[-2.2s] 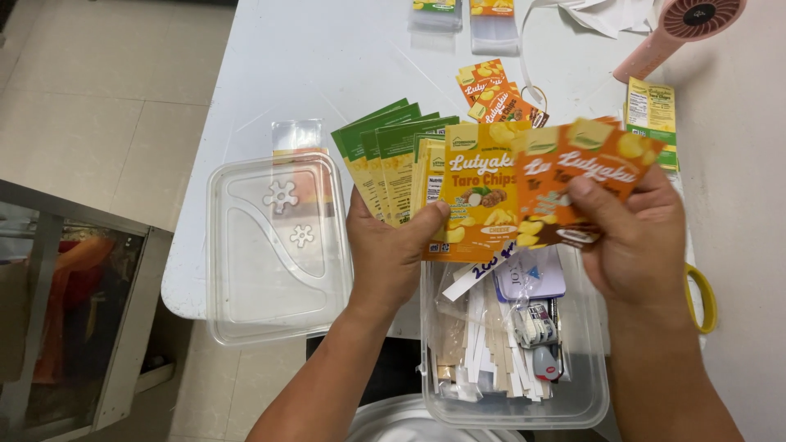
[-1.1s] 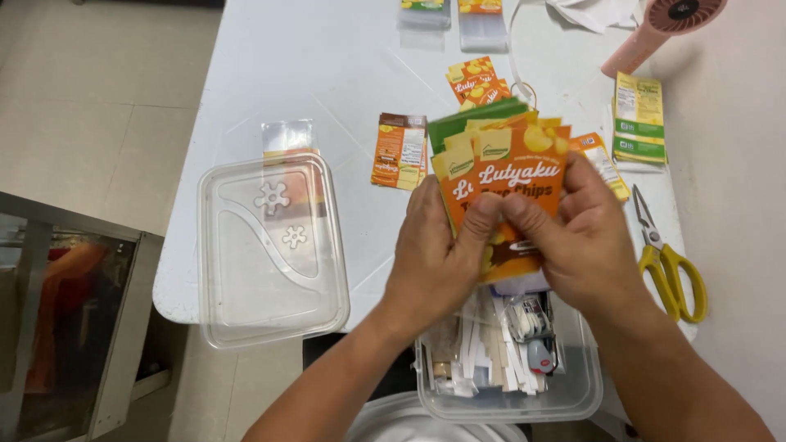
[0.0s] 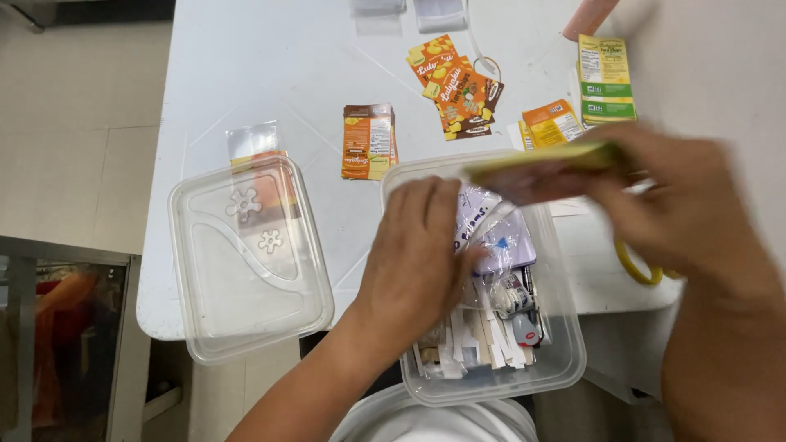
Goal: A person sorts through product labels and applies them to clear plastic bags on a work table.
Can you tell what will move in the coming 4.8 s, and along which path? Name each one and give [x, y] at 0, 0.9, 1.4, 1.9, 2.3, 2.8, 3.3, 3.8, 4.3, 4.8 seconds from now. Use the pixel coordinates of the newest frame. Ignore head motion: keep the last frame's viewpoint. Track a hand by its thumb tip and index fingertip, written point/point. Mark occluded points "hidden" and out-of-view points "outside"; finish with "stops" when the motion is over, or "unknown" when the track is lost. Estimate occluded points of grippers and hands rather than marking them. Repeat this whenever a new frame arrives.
stack of orange, yellow and green chip labels: [547, 172] [560, 176] [507, 209] [494, 209] [442, 187] [489, 149] [470, 193] [467, 272] [447, 272] [449, 275]
clear bag tagged 200 grams: [479, 223] [396, 202] [426, 211] [460, 211] [454, 187] [492, 157] [440, 204] [462, 272] [444, 264] [447, 265]
left hand: [480, 246]/[456, 182] [354, 223]/[352, 200] [380, 224]/[380, 205] [423, 241]/[411, 188] [411, 215]/[403, 158] [454, 262]/[433, 159] [438, 232]/[422, 228] [352, 241]/[354, 235] [315, 323]/[336, 312] [304, 277]/[305, 283]
right hand: [585, 177]/[579, 150] [600, 170]/[598, 139] [540, 192]/[528, 151] [564, 158]/[546, 175] [524, 152]/[511, 84] unknown

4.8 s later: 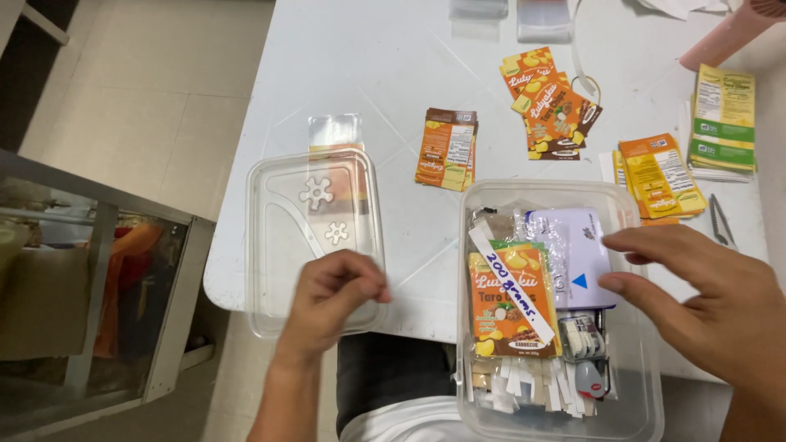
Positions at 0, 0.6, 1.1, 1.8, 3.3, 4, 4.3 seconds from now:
clear plastic container lid: [316, 241] [318, 246] [311, 262] [549, 333] [565, 319] [419, 45] outside
clear plastic container with supplies: [556, 309] [561, 308] [559, 315] [552, 321] [565, 323] [407, 53] outside
left hand: [378, 281]/[378, 287] [239, 302]/[224, 314] [252, 331]/[238, 308] [477, 387]/[432, 387] [477, 406]/[452, 389] [319, 250]/[318, 264] [317, 244]/[315, 258]
right hand: [608, 281]/[611, 243] [667, 278]/[642, 262] [642, 283]/[626, 266] [666, 317]/[641, 285] [728, 427]/[661, 362] [492, 85]/[448, 77] outside

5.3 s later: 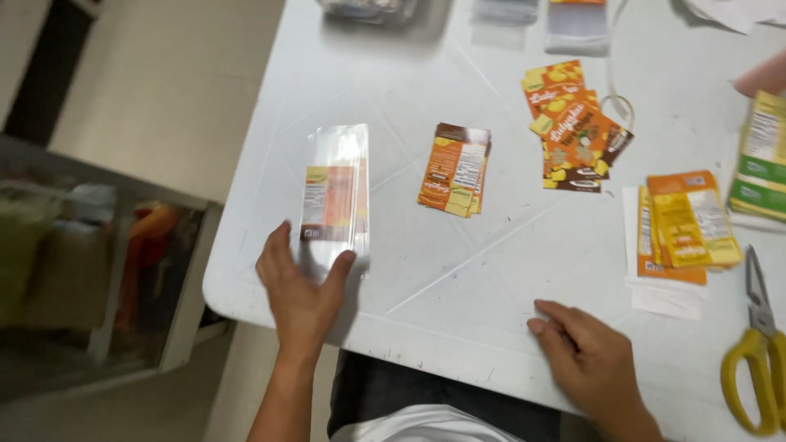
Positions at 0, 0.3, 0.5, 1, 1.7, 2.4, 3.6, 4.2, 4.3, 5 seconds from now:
clear bags with orange-brown labels: [334, 203] [339, 202] [336, 200] [332, 200] [453, 238] [463, 234] [313, 179] stops
left hand: [347, 256]/[282, 224] [382, 246]/[297, 191] [389, 244]/[304, 194] [380, 246]/[305, 188] [440, 278]/[429, 260] [444, 260]/[428, 241] [371, 109]/[371, 86] [380, 119]/[380, 113] stops
right hand: [535, 326]/[537, 305] [535, 335]/[539, 315] [539, 332]/[540, 314] [532, 329]/[534, 309] [467, 273]/[486, 236] [482, 239]/[486, 227] [448, 154]/[445, 147] outside outside outside

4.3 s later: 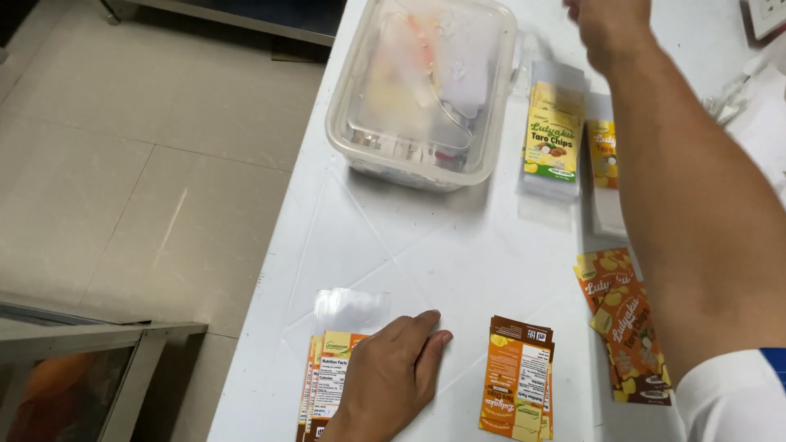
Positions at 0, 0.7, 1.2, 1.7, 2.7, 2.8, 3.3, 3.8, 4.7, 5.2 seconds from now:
wrapped pack of clear plastic bags: hidden hidden [663, 118] outside outside outside outside outside outside outside
left hand: [442, 334]/[437, 318] [454, 345]/[447, 327] [490, 405]/[484, 356] outside outside outside outside outside outside outside
right hand: [567, 11]/[565, 8] [593, 38]/outside outside outside outside outside outside outside outside outside

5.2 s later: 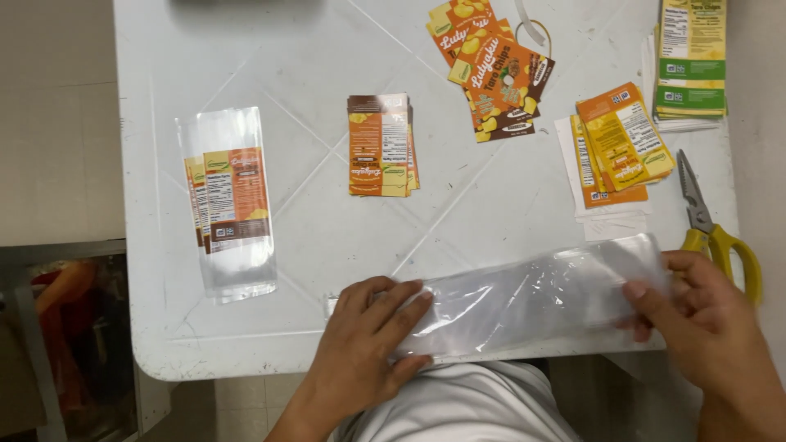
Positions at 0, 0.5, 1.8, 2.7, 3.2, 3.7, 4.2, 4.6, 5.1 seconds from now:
wrapped pack of clear plastic bags: [448, 316] [441, 324] [423, 333] stops
thin stack of empty clear bags: [577, 282] [645, 159] [312, 223] [292, 181] [279, 176] [241, 178] [243, 181] [238, 190] [263, 183]
stack of orange-brown nutrition labels: [382, 145] [382, 145] [389, 153] [370, 163] [363, 169] [335, 171] [336, 172] [336, 160] [342, 158]
left hand: [434, 356]/[428, 299] [496, 375]/[485, 269] [343, 206]/[336, 188] [339, 182]/[308, 150] [362, 188]/[312, 151] [336, 182]/[279, 153] [331, 176]/[280, 157] [319, 177]/[277, 161] [330, 176]/[285, 153]
right hand: [645, 286]/[659, 272] [689, 304]/[693, 294] [382, 156]/[393, 106] [378, 146]/[385, 121] [378, 146]/[381, 125] [370, 167]/[380, 126] [372, 169]/[374, 146] [372, 145]/[382, 125] [372, 161]/[381, 132]

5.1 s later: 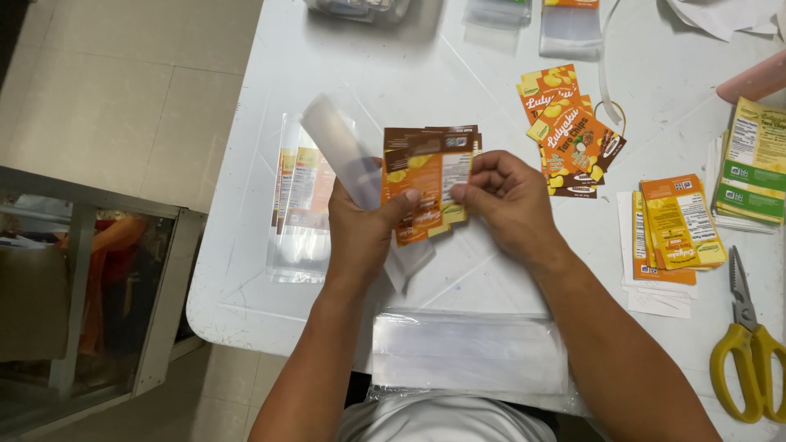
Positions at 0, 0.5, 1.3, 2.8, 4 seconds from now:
thin stack of empty clear bags: [362, 187] [357, 185] [347, 196] [413, 197] [428, 194]
stack of orange-brown nutrition labels: [429, 182] [424, 181] [448, 160] stops
left hand: [424, 194]/[385, 166] [427, 191]/[382, 164] [371, 182]/[373, 168] [427, 196]/[424, 190] [445, 200]/[426, 186]
right hand: [452, 190]/[465, 167] [444, 199]/[456, 170] [472, 173]/[493, 147] [467, 182]/[467, 175] [471, 178]/[473, 181]

